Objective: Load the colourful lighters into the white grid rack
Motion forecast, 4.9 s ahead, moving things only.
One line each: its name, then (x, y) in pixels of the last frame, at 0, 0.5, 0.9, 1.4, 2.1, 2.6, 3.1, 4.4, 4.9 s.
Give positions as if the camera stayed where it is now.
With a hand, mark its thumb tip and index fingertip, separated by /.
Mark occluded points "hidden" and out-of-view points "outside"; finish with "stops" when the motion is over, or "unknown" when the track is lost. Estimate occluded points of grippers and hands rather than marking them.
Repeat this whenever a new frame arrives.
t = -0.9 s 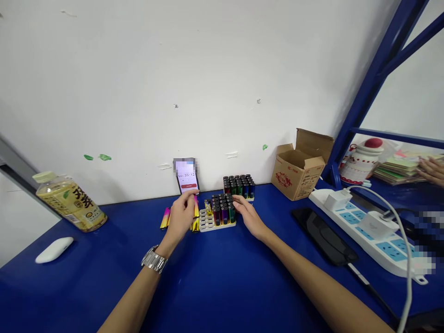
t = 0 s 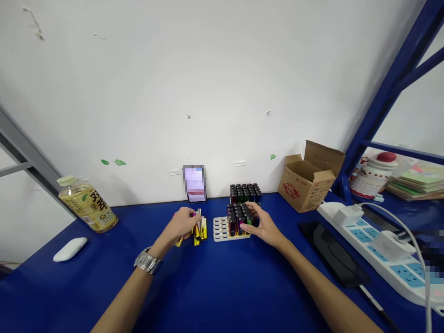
red and gold lighter: hidden hidden (230, 224) (231, 222) (221, 279) stops
bunch of purple and gold lighters: hidden hidden hidden hidden (235, 224) (240, 218) (215, 204) (215, 214) (215, 216)
left hand: (200, 216)/(198, 223) (204, 213)/(201, 215) (219, 224)/(219, 209) (231, 214)/(228, 202) (210, 201)/(211, 201) (238, 220)/(237, 207) (217, 198)/(218, 199) (217, 201)/(219, 203) (250, 223)/(250, 222)
right hand: (240, 224)/(241, 206) (241, 226)/(243, 206) (241, 232)/(243, 205) (240, 237)/(240, 207) (245, 234)/(240, 206) (257, 230)/(248, 207) stops

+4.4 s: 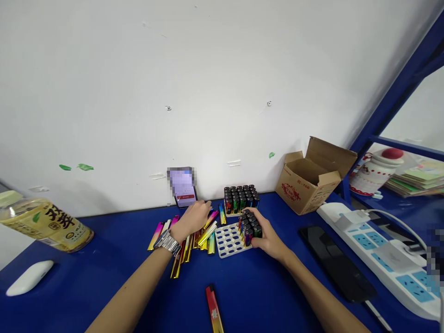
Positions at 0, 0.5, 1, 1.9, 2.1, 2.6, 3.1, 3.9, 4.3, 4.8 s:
white grid rack: (234, 240) (234, 240) (234, 240) (234, 240) (234, 240) (234, 240) (234, 240) (240, 241) (264, 256) (259, 252)
handful of multicoloured lighters: (246, 232) (245, 232) (242, 233) (211, 223) (191, 231) (187, 234) hidden hidden hidden hidden
bunch of black-topped lighters: (253, 226) (253, 226) (253, 226) (254, 227) (254, 227) (253, 227) (254, 228) (261, 215) (231, 220) (236, 212)
left hand: (210, 207)/(212, 207) (248, 237)/(247, 235) (246, 231)/(243, 232) (223, 219)/(211, 227) (203, 231)/(185, 232) (188, 226)/(185, 230) (214, 230)/(214, 224) (240, 262)/(246, 242) (257, 257)/(263, 249) (235, 243)/(234, 238)
right hand: (254, 243)/(243, 213) (255, 246)/(244, 218) (256, 246)/(244, 219) (254, 247)/(242, 217) (253, 247)/(242, 216) (253, 247)/(243, 217) (254, 248)/(244, 215) (257, 224)/(256, 204) (238, 227)/(226, 210) (243, 224)/(233, 211)

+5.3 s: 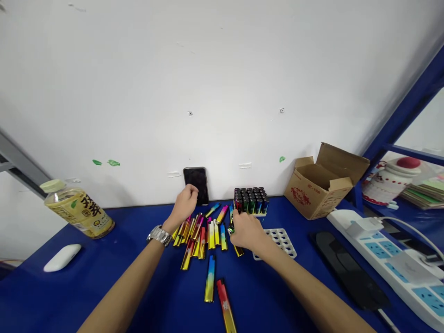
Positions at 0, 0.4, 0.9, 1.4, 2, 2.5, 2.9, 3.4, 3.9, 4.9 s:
blue and gold lighter: hidden hidden (234, 235) (234, 235) (231, 238) (215, 226) (217, 228) (218, 230) (219, 230) (244, 221)
dark blue and gold lighter: hidden hidden hidden hidden (244, 243) (258, 220) (250, 217) (253, 219) stops
left hand: (195, 190)/(198, 192) (201, 203)/(203, 207) (214, 227)/(217, 229) (208, 230)/(212, 233) (230, 241)/(229, 238) (217, 211)/(220, 211) (228, 223)/(222, 233) (225, 226)/(218, 225) (226, 224)/(219, 223) (243, 221)/(247, 221)
right hand: (238, 237)/(233, 213) (234, 237)/(231, 216) (247, 228)/(248, 219) (246, 228)/(237, 226) (244, 235)/(242, 231) (255, 221)/(253, 215) (241, 215)/(244, 222) (244, 217)/(254, 230) (245, 217)/(255, 230) (245, 221)/(255, 227)

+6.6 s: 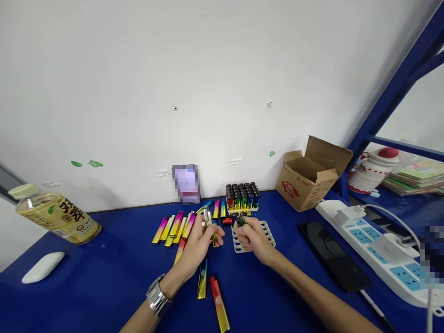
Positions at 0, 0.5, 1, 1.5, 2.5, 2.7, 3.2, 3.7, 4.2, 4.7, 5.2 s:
red and gold lighter: (219, 303) (219, 303) (219, 303) (219, 303) (219, 303) (219, 303) (225, 261) (246, 229) (251, 240) (253, 238) (254, 233)
green and gold lighter: (241, 224) (244, 233) (245, 232) (248, 221) (244, 224) stops
blue and yellow lighter: (212, 228) (213, 225) (214, 226) (219, 221) (235, 222) (236, 225) (236, 225) hidden hidden hidden hidden
metallic gold lighter: hidden hidden hidden hidden hidden hidden (208, 227) (215, 218) (209, 230) (212, 231) (215, 228)
left hand: (217, 222)/(212, 226) (218, 226)/(209, 246) (218, 227)/(209, 245) (225, 222)/(225, 233) (233, 223)/(226, 233) (212, 219)/(205, 227) (205, 228)/(203, 235) (216, 212)/(220, 218) (209, 215)/(210, 238) (211, 218)/(212, 240) (212, 214)/(218, 239)
right hand: (236, 231)/(240, 234) (235, 233)/(247, 243) (234, 233)/(247, 243) (248, 213)/(242, 224) (242, 229)/(260, 239) (225, 269)/(245, 270) (226, 268)/(226, 268) (237, 224)/(241, 232) (246, 221)/(249, 248) (248, 220)/(251, 245) (252, 214)/(251, 239)

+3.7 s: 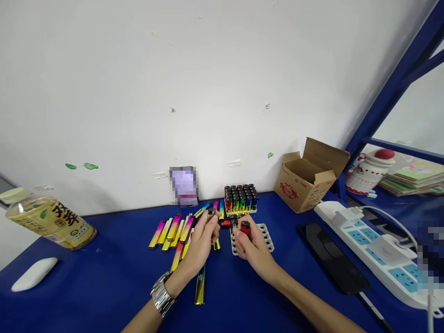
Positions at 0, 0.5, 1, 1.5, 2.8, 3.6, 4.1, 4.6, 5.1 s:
red and gold lighter: (245, 232) (249, 243) (251, 241) (253, 236) (256, 224) (258, 221) (252, 227) (245, 232) (244, 230)
blue and gold lighter: (201, 284) (201, 284) (201, 284) (201, 284) (201, 284) (201, 284) (201, 284) (201, 284) (204, 275)
metallic gold lighter: (213, 220) (207, 233) (211, 234) (214, 231) (232, 227) (236, 227) stops
red and yellow lighter: hidden hidden hidden hidden (194, 247) (194, 247) (194, 247) (194, 247) (202, 227)
left hand: (214, 215)/(218, 221) (207, 218)/(208, 242) (210, 220)/(210, 243) (210, 217)/(217, 242) (232, 228)/(232, 228) (235, 235)/(236, 229) (235, 234)/(233, 239) (230, 230)/(228, 235) (195, 240)/(195, 246)
right hand: (236, 227)/(239, 235) (245, 223)/(247, 251) (246, 222)/(250, 249) (250, 217)/(250, 241) (251, 231)/(255, 238) (251, 225)/(250, 222) (244, 231)/(251, 236) (237, 239)/(253, 243) (196, 309)/(201, 293)

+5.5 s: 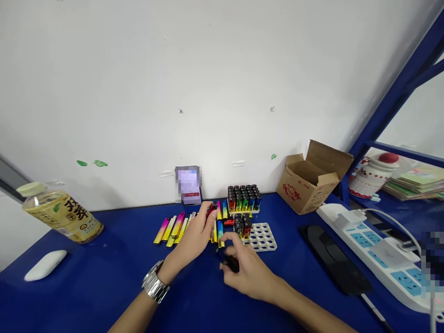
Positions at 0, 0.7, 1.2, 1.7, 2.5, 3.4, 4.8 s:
blue and gold lighter: (228, 260) (248, 239) (250, 237) (255, 229) (258, 230) (248, 232) (248, 232)
red and yellow lighter: (211, 212) (216, 229) (215, 228) (221, 223) (236, 231) (240, 231) (240, 231)
yellow gradient lighter: hidden hidden hidden (198, 242) (198, 242) hidden (215, 225)
left hand: (215, 212)/(216, 211) (226, 226)/(213, 238) (223, 222)/(214, 237) (226, 220)/(223, 233) (238, 235)/(234, 244) (204, 242)/(203, 244) (223, 222)/(212, 237)
right hand: (226, 267)/(218, 249) (238, 238)/(250, 257) (240, 237)/(251, 252) (246, 227)/(248, 240) (249, 234)/(254, 237) (223, 255)/(227, 250) (237, 246)/(248, 258)

